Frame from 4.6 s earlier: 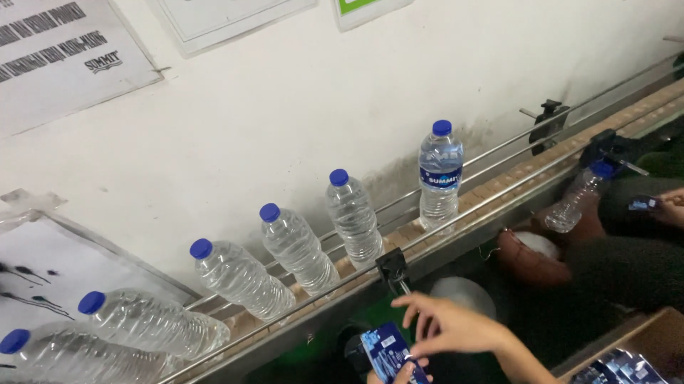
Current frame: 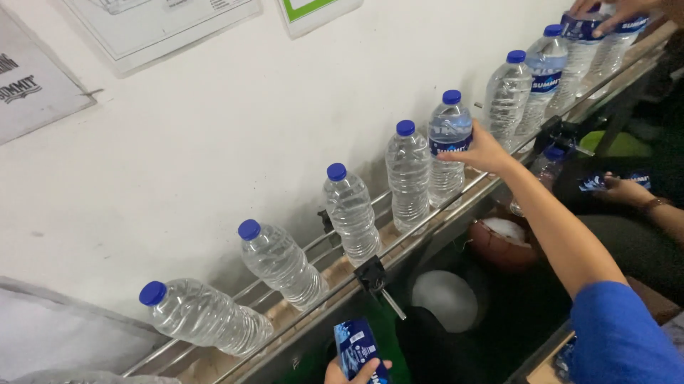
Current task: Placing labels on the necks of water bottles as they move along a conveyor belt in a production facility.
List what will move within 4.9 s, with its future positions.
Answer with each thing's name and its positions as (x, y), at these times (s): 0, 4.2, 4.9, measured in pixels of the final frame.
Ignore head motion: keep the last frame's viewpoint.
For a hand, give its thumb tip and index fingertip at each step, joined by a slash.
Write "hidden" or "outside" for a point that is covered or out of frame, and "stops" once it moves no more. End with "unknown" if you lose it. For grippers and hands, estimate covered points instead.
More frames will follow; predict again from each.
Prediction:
stack of blue labels: (359, 350) (396, 340) (386, 337)
blue Summit sleeve label: hidden (393, 172) (439, 139)
left hand: (381, 354)/(357, 353) (416, 344)/(405, 340) (393, 323)/(406, 336)
right hand: (436, 156)/(452, 117) (401, 200)/(426, 149) (377, 237)/(376, 226)

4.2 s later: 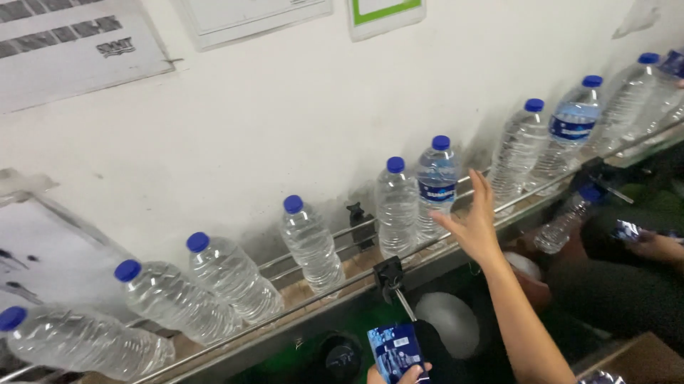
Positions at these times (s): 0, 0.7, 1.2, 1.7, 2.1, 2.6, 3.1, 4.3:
stack of blue labels: (398, 353) (389, 347) (398, 358) (404, 368) (402, 367) (382, 333) (416, 323) (396, 360)
blue Summit sleeve label: (437, 190) (497, 166) stops
blue Summit sleeve label: hidden (402, 223) (396, 180) (435, 176) (463, 187) (517, 162) stops
blue Summit sleeve label: hidden hidden hidden hidden hidden (398, 305) (435, 159) (497, 170)
left hand: (418, 361)/(407, 356) (399, 336)/(409, 351) (409, 367)/(417, 363) (415, 364)/(426, 365) (420, 366)/(410, 358) (390, 320)/(390, 317) (424, 327)/(434, 326) (414, 356)/(407, 352)
right hand: (433, 219)/(467, 176) (405, 248)/(406, 238) (386, 198)/(406, 148) (425, 193)/(463, 139) (449, 198)/(473, 151) (405, 332)/(406, 307) (418, 169)/(419, 153) (477, 186)/(526, 141)

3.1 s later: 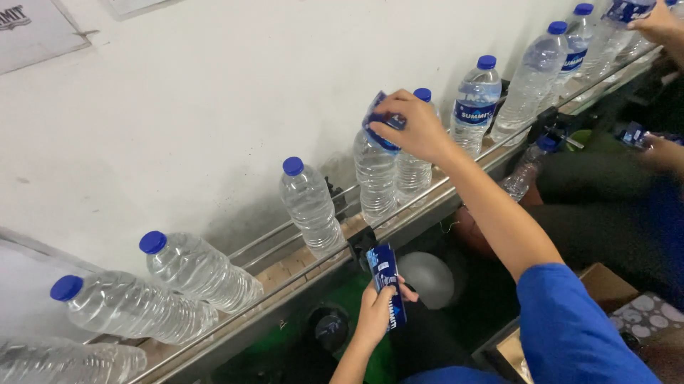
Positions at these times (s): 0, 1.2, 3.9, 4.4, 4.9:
stack of blue labels: (387, 284) (373, 319) (373, 325) (370, 326) (366, 327)
blue Summit sleeve label: (385, 119) (450, 124) (609, 14) stops
blue Summit sleeve label: hidden hidden (383, 117) (392, 114) (414, 126)
left hand: (394, 286)/(404, 285) (389, 314)/(383, 311) (382, 323)/(397, 333) unknown
right hand: (372, 131)/(372, 114) (433, 143)/(478, 91) (381, 163)/(380, 148) (372, 142)/(407, 74) (403, 154)/(425, 87)

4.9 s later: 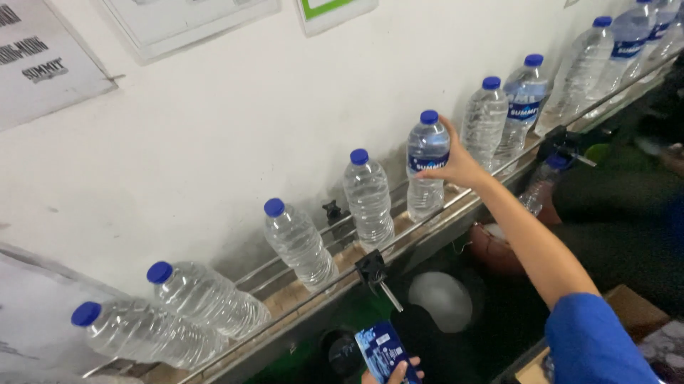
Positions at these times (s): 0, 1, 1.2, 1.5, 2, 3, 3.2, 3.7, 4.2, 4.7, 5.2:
stack of blue labels: (386, 354) (376, 352) (360, 357) (386, 363) (373, 362) (379, 356) (379, 351) (389, 359) (367, 351) (383, 358) (374, 355)
blue Summit sleeve label: (429, 158) (467, 136) (467, 136) (467, 136) (467, 136) (467, 136) (467, 136) (467, 136) hidden hidden hidden
blue Summit sleeve label: hidden hidden (363, 339) (403, 152) (483, 97) stops
blue Summit sleeve label: hidden hidden hidden hidden hidden (368, 165) (391, 154) (418, 161) (564, 70) stops
blue Summit sleeve label: hidden hidden hidden hidden hidden hidden hidden hidden (371, 327) (355, 146) (393, 153)
left hand: (405, 359)/(404, 358) (385, 340)/(388, 341) (365, 337)/(380, 338) (397, 357)/(405, 356) (384, 352)/(380, 346) (396, 349)/(402, 357) (400, 349)/(402, 353) (402, 351)/(406, 346) (367, 334)/(377, 332) (394, 346)/(404, 355) (394, 350)/(398, 357)
right hand: (418, 179)/(438, 113) (394, 325)/(379, 295) (386, 337)/(383, 334) (416, 177)/(419, 160) (393, 283)/(386, 246) (367, 177)/(387, 127) (384, 167)/(414, 118) (415, 171)/(450, 124) (387, 338)/(381, 327) (363, 162)/(363, 148) (394, 166)/(413, 118)

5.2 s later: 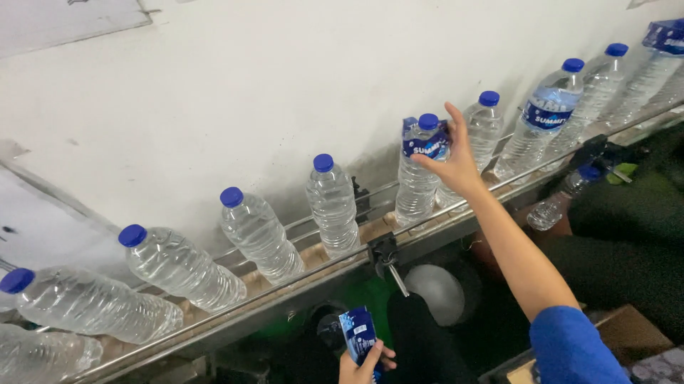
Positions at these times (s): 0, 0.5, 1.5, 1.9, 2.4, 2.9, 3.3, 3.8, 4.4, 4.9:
stack of blue labels: (360, 339) (363, 337) (366, 335) (357, 334) (376, 344) (381, 341) (372, 345) (357, 326) (373, 335) (375, 332)
blue Summit sleeve label: (425, 141) (457, 122) (613, 66) (613, 66) (613, 66) (613, 66) (613, 66) (613, 66) (613, 66) hidden
blue Summit sleeve label: hidden hidden hidden (367, 315) (434, 124) (481, 130) (497, 135) (544, 109) stops
blue Summit sleeve label: hidden hidden hidden hidden hidden hidden hidden (363, 304) (444, 117) (487, 127)
left hand: (382, 337)/(384, 344) (385, 337)/(387, 344) (384, 329)/(382, 325) (358, 320)/(363, 318) (384, 340)/(394, 335) (393, 338)/(390, 333) (392, 342)/(387, 337) (358, 312)/(352, 323) (384, 345)/(393, 340) (387, 334)/(390, 328)
right hand: (413, 155)/(441, 107) (437, 139)/(463, 88) (396, 301)/(384, 268) (388, 322)/(385, 318) (428, 135)/(438, 92) (460, 137)/(510, 88) (479, 144)/(512, 106) (376, 325)/(375, 312) (435, 132)/(455, 83) (470, 135)/(524, 93)

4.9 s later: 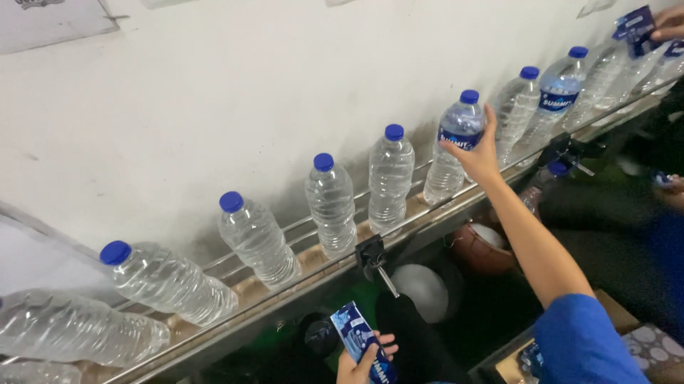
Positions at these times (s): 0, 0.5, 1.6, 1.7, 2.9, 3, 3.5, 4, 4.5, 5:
stack of blue labels: (362, 340) (354, 337) (350, 348) (352, 345) (358, 339) (367, 343) (353, 344) (361, 348) (343, 345) (351, 353)
blue Summit sleeve label: (461, 134) (616, 68) (616, 68) (616, 68) (616, 68) (616, 68) (616, 68) (616, 68) hidden hidden
blue Summit sleeve label: hidden hidden (425, 129) (436, 125) (520, 114) stops
blue Summit sleeve label: hidden hidden hidden hidden (383, 262) (424, 173) (437, 130) (455, 144) (498, 125) (498, 125)
blue Summit sleeve label: hidden hidden hidden hidden hidden hidden hidden hidden (360, 328) (394, 129)
left hand: (375, 342)/(378, 335) (366, 330)/(365, 326) (366, 343)/(371, 349) (367, 346)/(372, 347) (368, 332)/(380, 346) (379, 338)/(387, 354) (376, 348)/(374, 357) (377, 349)/(382, 349) (346, 330)/(340, 338) (361, 343)/(373, 357)
right hand: (444, 143)/(491, 103) (390, 281)/(385, 242) (415, 142)/(421, 99) (424, 147)/(446, 87) (390, 275)/(386, 267) (411, 202)/(415, 188) (419, 150)/(448, 100) (440, 160)/(484, 115) (369, 334)/(364, 326) (384, 146)/(387, 118)

